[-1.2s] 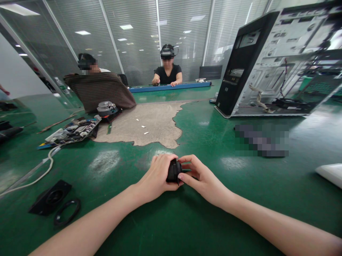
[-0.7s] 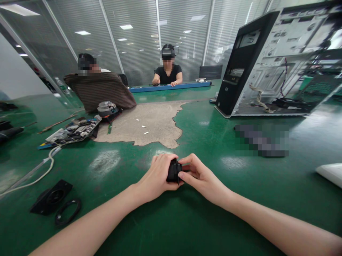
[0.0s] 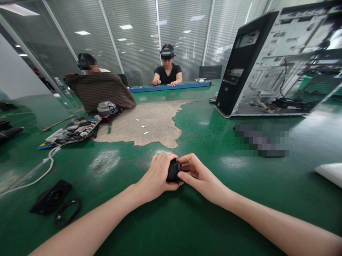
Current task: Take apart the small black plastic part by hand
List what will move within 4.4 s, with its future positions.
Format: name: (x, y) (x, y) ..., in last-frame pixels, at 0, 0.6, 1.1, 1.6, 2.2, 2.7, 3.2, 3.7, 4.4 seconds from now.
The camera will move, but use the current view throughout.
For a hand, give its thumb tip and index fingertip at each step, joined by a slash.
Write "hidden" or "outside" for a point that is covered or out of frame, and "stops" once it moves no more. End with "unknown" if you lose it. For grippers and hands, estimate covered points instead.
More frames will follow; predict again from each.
right hand: (185, 173)/(185, 164) (185, 173)/(185, 164) (185, 174)/(187, 168) (187, 179)/(187, 169) (187, 183)/(187, 168) (187, 179)/(186, 167) (186, 175)/(185, 164) stops

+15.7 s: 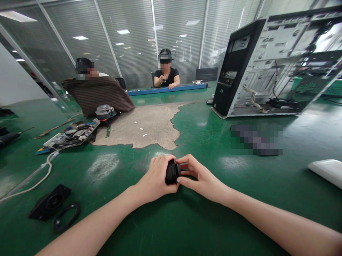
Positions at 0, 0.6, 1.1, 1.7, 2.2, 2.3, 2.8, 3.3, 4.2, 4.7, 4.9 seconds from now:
small black plastic ring nut: (178, 171) (179, 170) (179, 170) (179, 170) (183, 165) (178, 169) stops
right hand: (186, 180)/(183, 165) (185, 179)/(184, 165) (185, 178)/(183, 164) (185, 178)/(183, 164) (188, 172)/(190, 160) (186, 178)/(186, 163) (182, 173)/(183, 164) (184, 176)/(183, 170) (183, 174)/(183, 167) (185, 178)/(182, 170) (183, 175)/(182, 168)

